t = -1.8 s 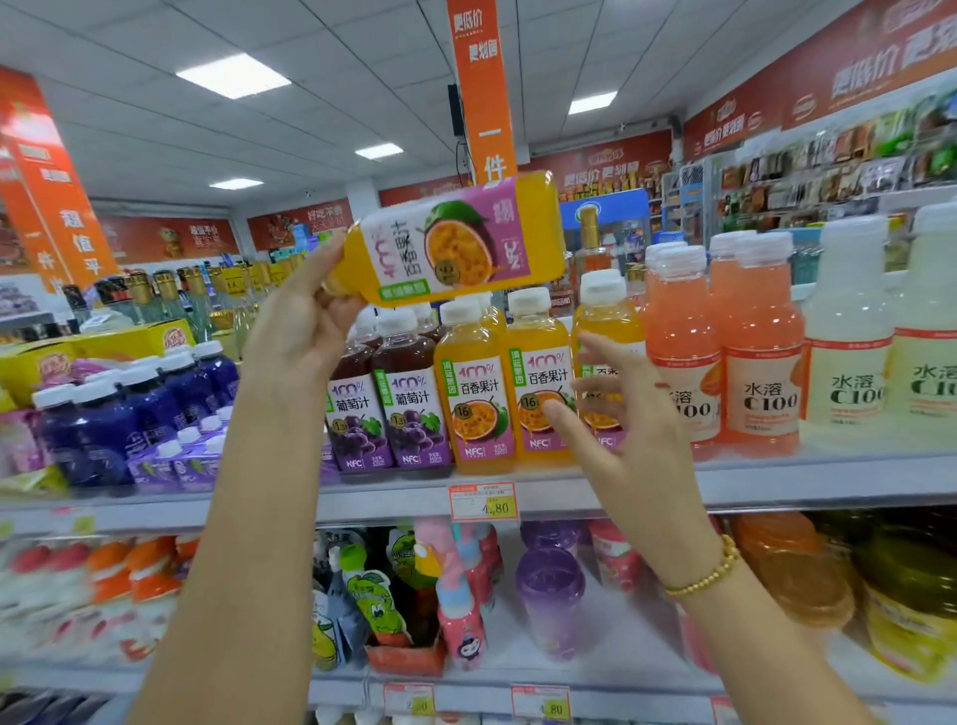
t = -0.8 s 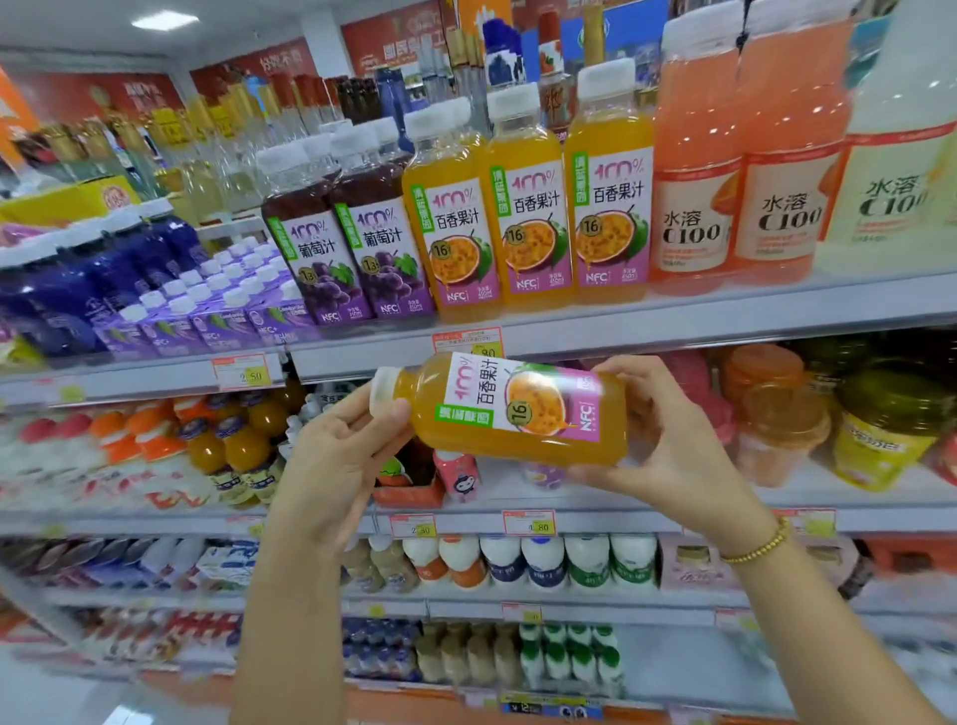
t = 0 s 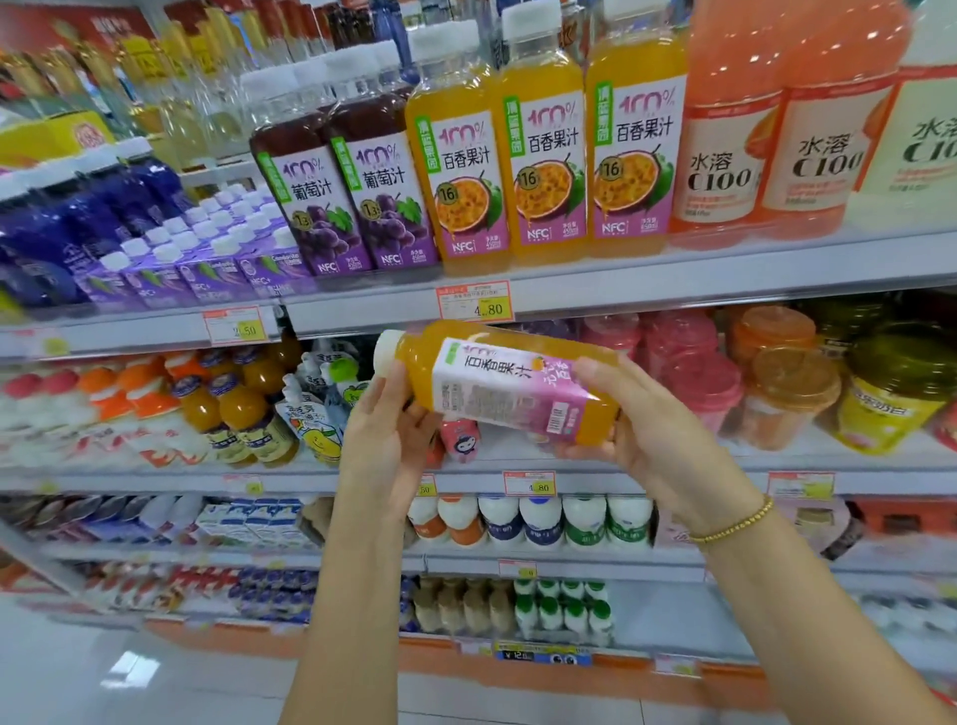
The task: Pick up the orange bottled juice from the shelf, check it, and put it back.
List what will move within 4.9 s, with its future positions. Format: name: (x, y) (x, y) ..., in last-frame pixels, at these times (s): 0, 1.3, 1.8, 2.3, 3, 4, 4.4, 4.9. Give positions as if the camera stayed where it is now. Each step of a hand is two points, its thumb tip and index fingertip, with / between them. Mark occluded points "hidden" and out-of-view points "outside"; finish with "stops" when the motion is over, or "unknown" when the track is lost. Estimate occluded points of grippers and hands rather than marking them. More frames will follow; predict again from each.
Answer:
orange passion fruit juice bottle: (505, 384) outside outside hidden hidden hidden hidden hidden
orange passion fruit juice bottle: (634, 135) (634, 135) (634, 135) (634, 135) (648, 136) (532, 390) (540, 407) (539, 403)
left hand: (406, 357)/(429, 352) outside outside (565, 41)/(527, 1) outside (438, 355)/(465, 357) (450, 365)/(474, 369) (451, 358)/(465, 361)
right hand: (574, 365)/(556, 360) (714, 208)/(708, 195) (702, 223)/(702, 208) (698, 226)/(701, 212) (685, 251)/(688, 231) (597, 456)/(604, 331) (589, 472)/(605, 361) (584, 468)/(595, 394)

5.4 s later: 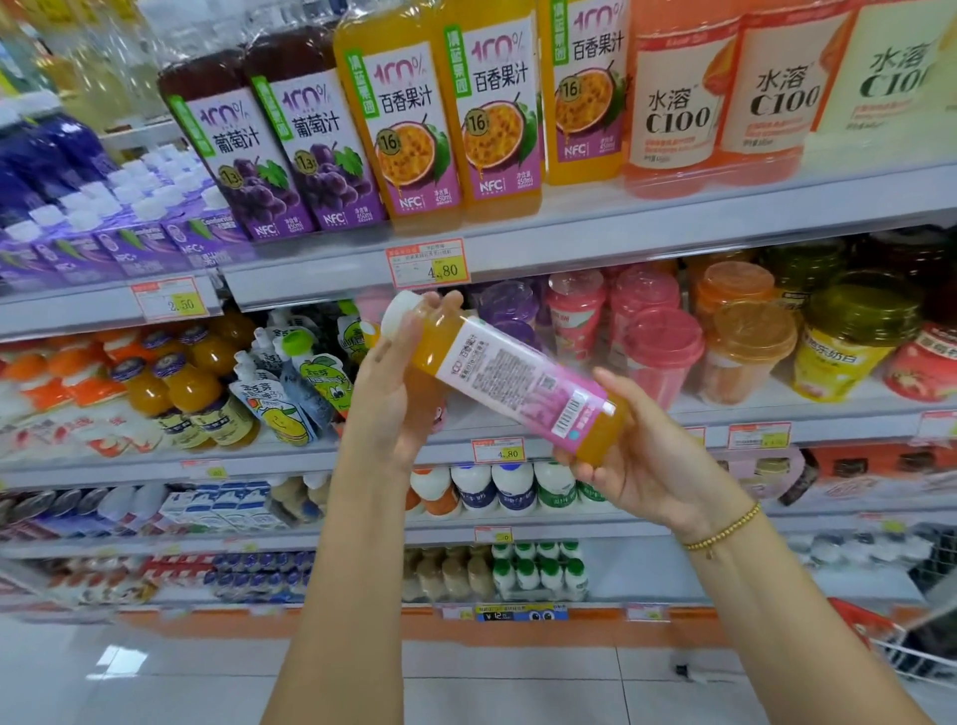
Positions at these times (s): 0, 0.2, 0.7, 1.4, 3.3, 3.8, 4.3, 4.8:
orange passion fruit juice bottle: (511, 380) (512, 353) (593, 178) (601, 58) (601, 73) stops
orange passion fruit juice bottle: (586, 72) (586, 72) (586, 72) hidden (432, 108) (476, 302) (542, 334) (519, 323)
left hand: (428, 297)/(445, 297) (461, 243)/(463, 281) (599, 26)/(581, 5) outside (258, 94)/(291, 76) (364, 304)/(391, 312) (431, 308)/(437, 284) (436, 241)/(455, 247)
right hand: (587, 378)/(531, 406) (583, 388)/(545, 369) (662, 262)/(637, 261) (670, 195)/(664, 187) (525, 190)/outside (516, 382)/(518, 165) (576, 401)/(631, 299) (567, 420)/(582, 318)

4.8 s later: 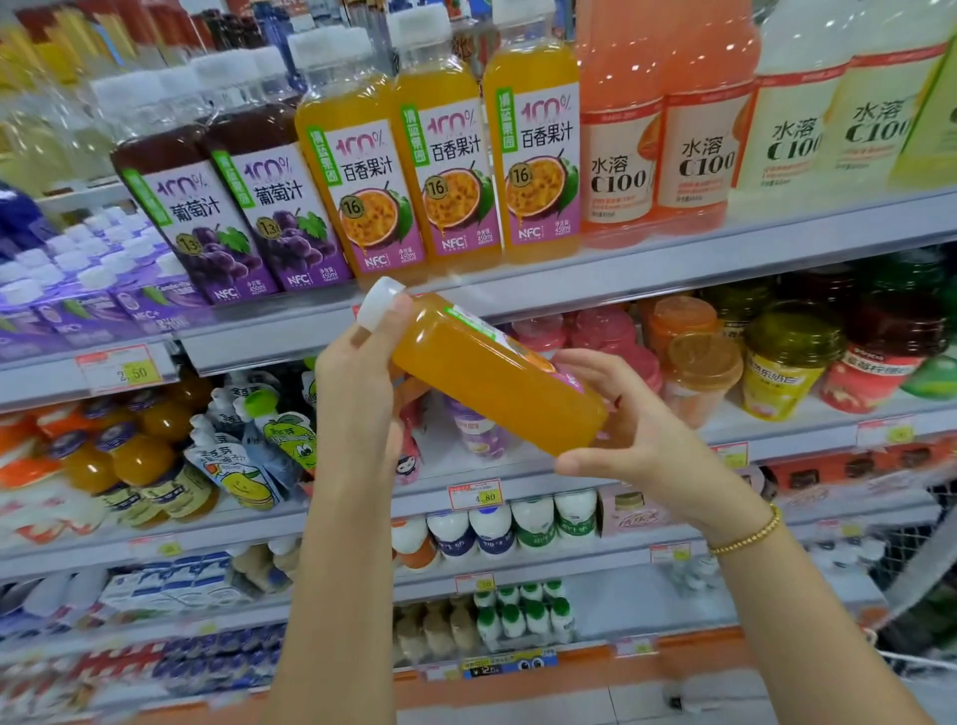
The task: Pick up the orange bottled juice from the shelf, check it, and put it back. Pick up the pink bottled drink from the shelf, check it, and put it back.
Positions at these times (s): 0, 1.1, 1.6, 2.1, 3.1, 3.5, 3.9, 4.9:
orange passion fruit juice bottle: (490, 371) (503, 123) outside outside hidden hidden hidden hidden
pink C100 drink bottle: (619, 120) (619, 120) (619, 120) (619, 120) (627, 113) (656, 51) (628, 315) (546, 497)
left hand: (405, 299)/(424, 304) outside/(398, 20) outside outside outside outside (551, 190)/(547, 217) (442, 484)/(474, 478)
right hand: (547, 467)/(551, 364) (623, 229)/(638, 151) (638, 48)/outside (694, 135)/(699, 128) (697, 209)/(703, 194) (709, 216)/(719, 181) (702, 415)/(732, 286) (594, 558)/(605, 472)

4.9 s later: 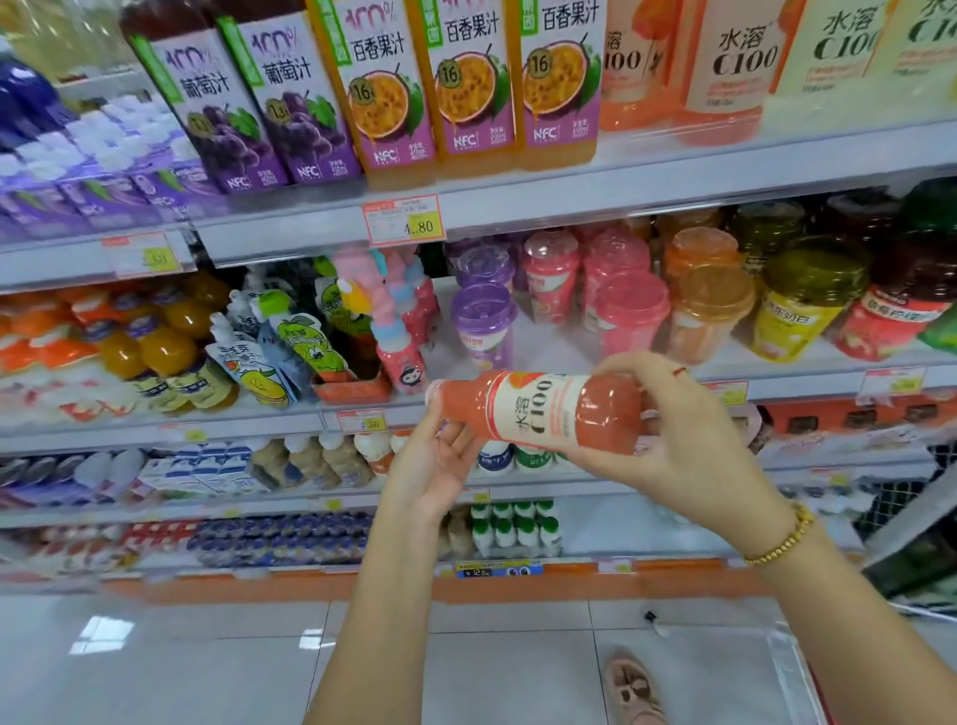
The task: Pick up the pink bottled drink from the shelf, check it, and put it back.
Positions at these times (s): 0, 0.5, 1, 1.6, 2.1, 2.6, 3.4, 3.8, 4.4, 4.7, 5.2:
pink C100 drink bottle: (538, 410) (575, 369) (671, 229) outside outside outside stops
pink C100 drink bottle: (636, 37) (636, 37) (636, 37) (636, 37) (636, 37) (636, 37) outside outside outside (521, 162) (535, 255)
left hand: (441, 388)/(471, 386) (497, 312)/(494, 314) (624, 121)/(593, 107) outside outside outside outside outside outside (393, 179)/(415, 174) (415, 226)/(438, 229)
right hand: (571, 452)/(591, 378) (648, 357)/(613, 377) (793, 275)/(673, 294) (762, 93)/(757, 47) (754, 97)/(748, 93) (695, 63)/(704, 33) (653, 44)/outside (643, 61)/outside (665, 58)/outside (644, 169)/outside (629, 288)/(626, 184)

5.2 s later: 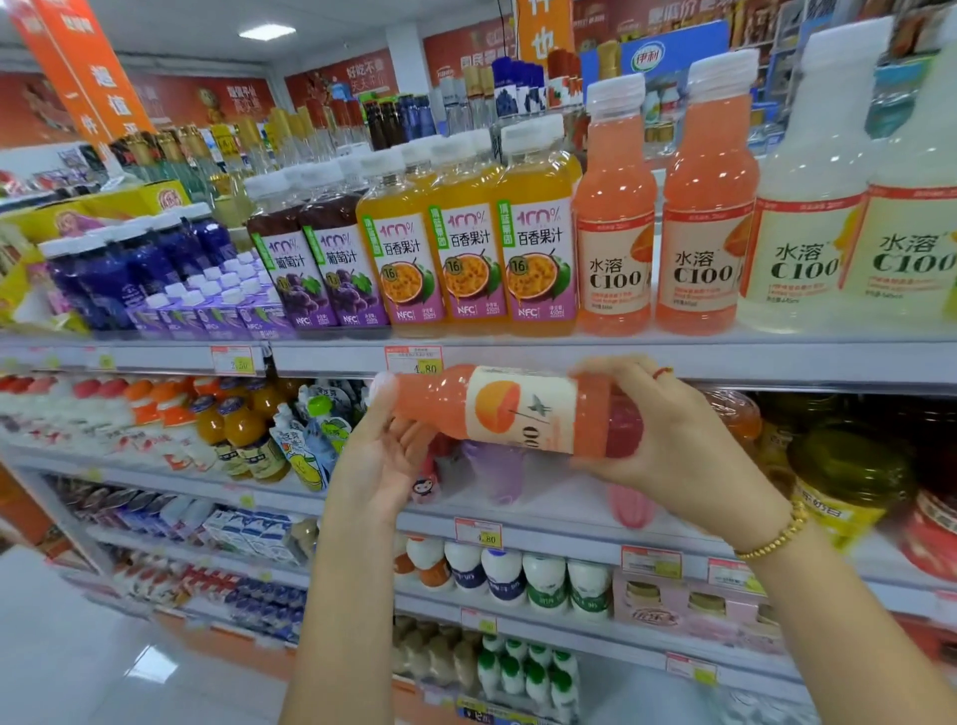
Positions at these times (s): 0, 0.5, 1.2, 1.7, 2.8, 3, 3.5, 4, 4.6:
pink C100 drink bottle: (513, 408) (503, 398) (517, 417) (554, 361) outside outside (629, 100) (640, 118) hidden
left hand: (398, 380)/(420, 382) (419, 356)/(436, 351) (433, 391)/(456, 388) (513, 266)/(488, 274) outside outside (622, 100)/(604, 105) (602, 112)/(610, 110) (774, 118)/(732, 94)
right hand: (567, 462)/(565, 373) (586, 415)/(566, 384) (560, 437)/(584, 414) (584, 468)/(600, 373) (681, 297)/(702, 263) (686, 296)/(708, 260) (689, 304)/(710, 263) (688, 307)/(709, 266) (714, 324)/(749, 272)

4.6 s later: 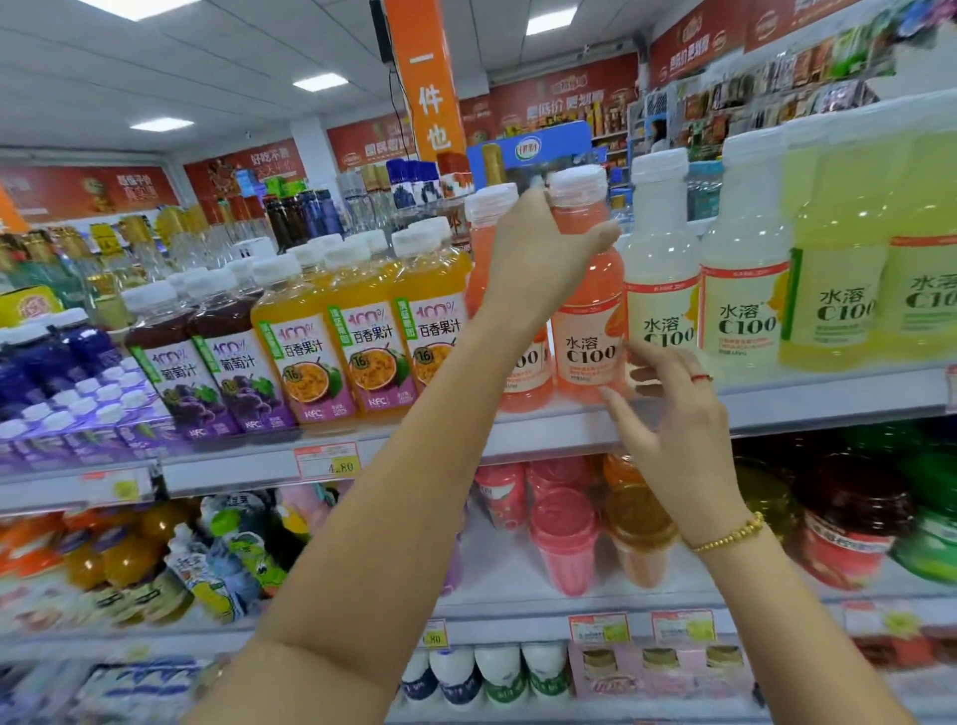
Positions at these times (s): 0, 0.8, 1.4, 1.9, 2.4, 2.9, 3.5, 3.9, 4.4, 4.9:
pink C100 drink bottle: (588, 296) (495, 489) (483, 519) (477, 500) (489, 475) (542, 461) (595, 432) (607, 442) (598, 316) (583, 276)
left hand: (616, 223)/(582, 202) (401, 451)/(419, 452) (390, 481)/(423, 481) (392, 448)/(404, 445) (415, 419)/(429, 403) (486, 366)/(485, 370) (596, 330)/(541, 338) (607, 334)/(600, 336) (595, 213)/(600, 195) (606, 211)/(569, 170)
right hand: (605, 392)/(625, 344) (559, 562)/(570, 447) (537, 609)/(537, 506) (529, 597)/(541, 498) (569, 495)/(524, 510) (557, 565)/(559, 490) (615, 554)/(605, 476) (639, 542)/(612, 490) (620, 443)/(613, 379) (565, 382)/(630, 330)

